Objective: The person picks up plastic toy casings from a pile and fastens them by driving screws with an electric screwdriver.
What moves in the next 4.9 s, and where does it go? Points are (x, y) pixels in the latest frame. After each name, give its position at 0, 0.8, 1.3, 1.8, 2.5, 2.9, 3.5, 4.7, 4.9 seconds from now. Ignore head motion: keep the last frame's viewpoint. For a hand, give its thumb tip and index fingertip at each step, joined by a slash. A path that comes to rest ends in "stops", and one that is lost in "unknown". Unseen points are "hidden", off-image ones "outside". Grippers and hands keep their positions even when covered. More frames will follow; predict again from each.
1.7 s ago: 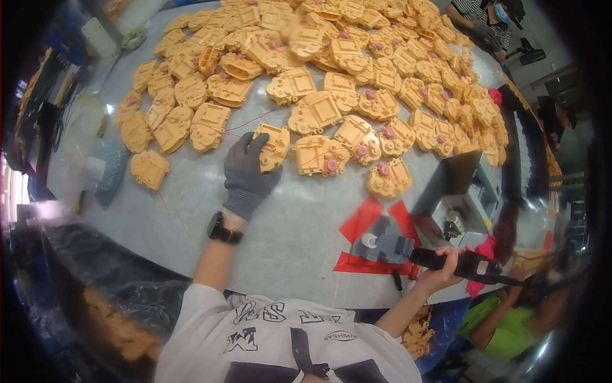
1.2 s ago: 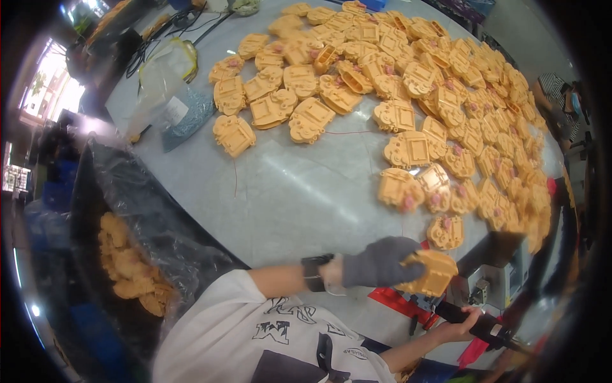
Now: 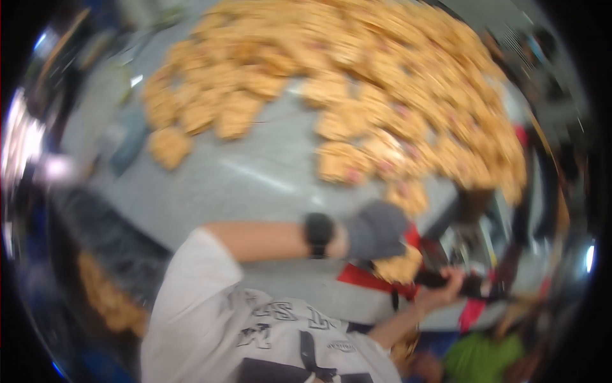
black electric screwdriver: (459, 284) (429, 300) (480, 350) (493, 340) (449, 366) (462, 336) (469, 302) (467, 310) (464, 307)
yellow plastic toy casing: (399, 264) (380, 297) (380, 297) (380, 297) (394, 296) (403, 279) (404, 258) stops
left hand: (403, 253)/(393, 238) (80, 165)/(70, 160) (199, 175)/(187, 140) (253, 328)/(298, 316) (379, 309)/(405, 280) (388, 293)/(413, 261) (392, 274)/(412, 240) (387, 273)/(408, 241) (385, 274)/(406, 241)
right hand: (458, 274)/(467, 270) (465, 289)/(458, 294) (485, 339)/(500, 333) (488, 334)/(500, 333) (436, 355)/(464, 344) (447, 321)/(473, 316) (453, 286)/(474, 281) (447, 301)/(473, 292) (440, 295)/(467, 287)

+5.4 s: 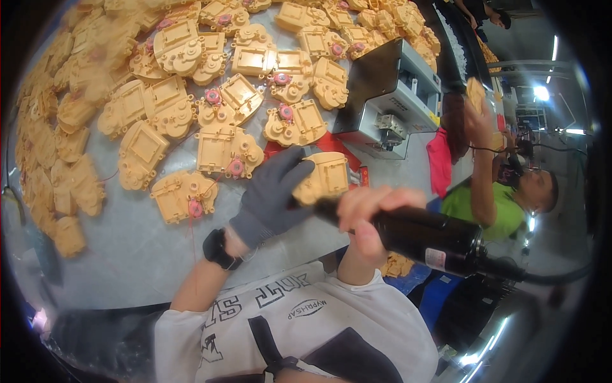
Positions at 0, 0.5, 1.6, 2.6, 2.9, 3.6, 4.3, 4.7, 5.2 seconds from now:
black electric screwdriver: (406, 232) (400, 241) (460, 145) (411, 160) (407, 168) (448, 313) outside (392, 375) (446, 252)
yellow plastic toy casing: (320, 178) (324, 180) (320, 182) (316, 185) (314, 184) (322, 184) (197, 284) hidden hidden
yellow plastic toy casing: (184, 196) (184, 196) (184, 196) (184, 196) (184, 196) (184, 196) (184, 196) (184, 196) (266, 227)
left hand: (308, 207)/(309, 161) (308, 207)/(307, 165) (311, 206)/(300, 157) (313, 208)/(302, 156) (311, 206)/(301, 157) (315, 190)/(300, 149) (182, 261)/(138, 247) (207, 251)/(175, 200) (293, 253)/(257, 196)
right hand: (358, 226)/(391, 196) (351, 228)/(384, 198) (445, 127)/(461, 122) (350, 147)/(383, 124) (345, 150)/(377, 133) (452, 359)/(483, 354) outside outside (451, 261)/(474, 230)

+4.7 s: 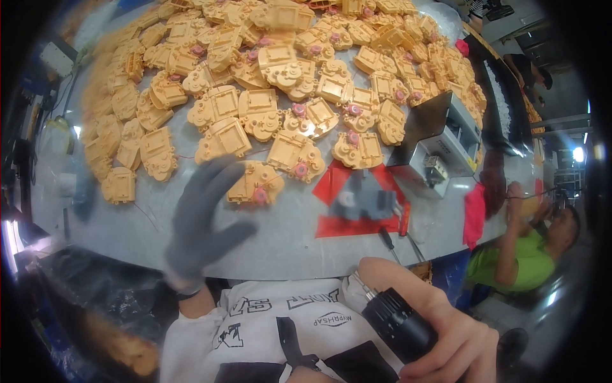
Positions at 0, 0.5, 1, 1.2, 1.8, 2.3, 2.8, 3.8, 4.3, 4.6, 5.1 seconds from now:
black electric screwdriver: (426, 349) (467, 255) (490, 207) (492, 183) (461, 223) (453, 212) (449, 208) (437, 234) (423, 224) (419, 222) (491, 174)
yellow plastic toy casing: (254, 184) (321, 207) (362, 190) stops
left hand: (256, 229)/(241, 174) (336, 240)/(318, 181) (351, 209)/(345, 186) (346, 217)/(346, 187) (335, 221)/(345, 184) stops
right hand: outside (472, 264)/(492, 236) (486, 192)/(499, 181) (485, 163)/(499, 157) (435, 220)/(459, 193) (423, 201)/(446, 184) (416, 198)/(440, 187) (397, 231)/(434, 210) (382, 216)/(411, 198) (374, 216)/(404, 199) (487, 153)/(500, 149)

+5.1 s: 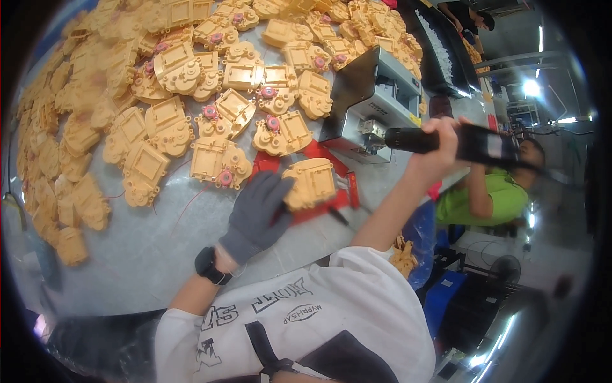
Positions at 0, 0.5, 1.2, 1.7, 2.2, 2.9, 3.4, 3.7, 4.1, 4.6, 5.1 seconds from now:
black electric screwdriver: (453, 144) (413, 165) (390, 151) (383, 144) (383, 147) (432, 217) (421, 211) (420, 208) (421, 212) (437, 207) (436, 137)
yellow plastic toy casing: (309, 184) (306, 183) (306, 186) (307, 186) (306, 187) (262, 167) (203, 198) hidden hidden hidden hidden
yellow plastic toy casing: (144, 173) (144, 173) (144, 173) (144, 173) (144, 173) (144, 173) (144, 173) (144, 173) (153, 164) (313, 180) (304, 183)
left hand: (285, 215)/(288, 178) (284, 213)/(278, 178) (283, 209)/(280, 180) (284, 209)/(281, 180) (285, 212)/(281, 178) (220, 172)/(239, 141) (145, 213)/(184, 183) unknown
right hand: (446, 122)/(460, 117) (380, 150)/(413, 125) (346, 141)/(372, 118) (329, 140)/(357, 119) (332, 144)/(356, 120) (444, 211)/(452, 191) (432, 204)/(439, 179) (430, 201)/(436, 178) (425, 203)/(436, 180) (440, 200)/(450, 180) (422, 123)/(437, 111)

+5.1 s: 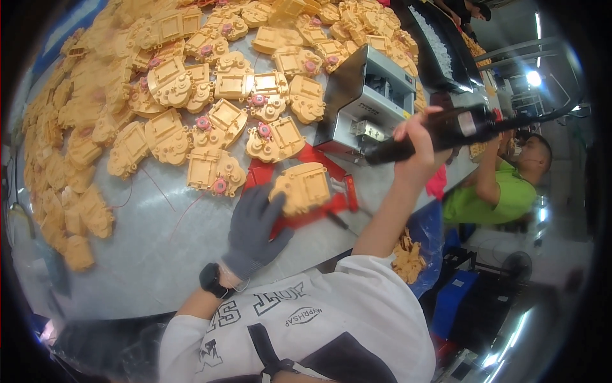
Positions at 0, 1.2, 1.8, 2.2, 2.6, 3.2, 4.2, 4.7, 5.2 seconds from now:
black electric screwdriver: (432, 135) (398, 202) (433, 138) (389, 228) (367, 225) (361, 215) (427, 156) (380, 178) (368, 150)
right hand: (416, 121)/(432, 107) (354, 200)/(384, 178) (426, 124)/(437, 111) (355, 232)/(386, 197) (315, 225)/(346, 200) (319, 227)/(345, 194) (413, 146)/(431, 124) (343, 179)/(368, 131) (326, 146)/(347, 111)

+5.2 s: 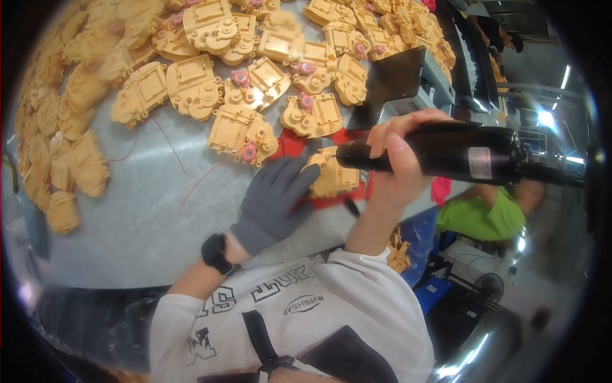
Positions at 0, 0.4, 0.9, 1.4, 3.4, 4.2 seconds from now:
black electric screwdriver: (432, 153) (429, 155) (427, 139) (423, 135) (403, 216) (467, 213)
right hand: (392, 138)/(419, 110) (383, 136)/(418, 114) (374, 133)/(400, 112) (370, 132)/(396, 106) (397, 215)/(435, 181) (407, 225)/(420, 178)

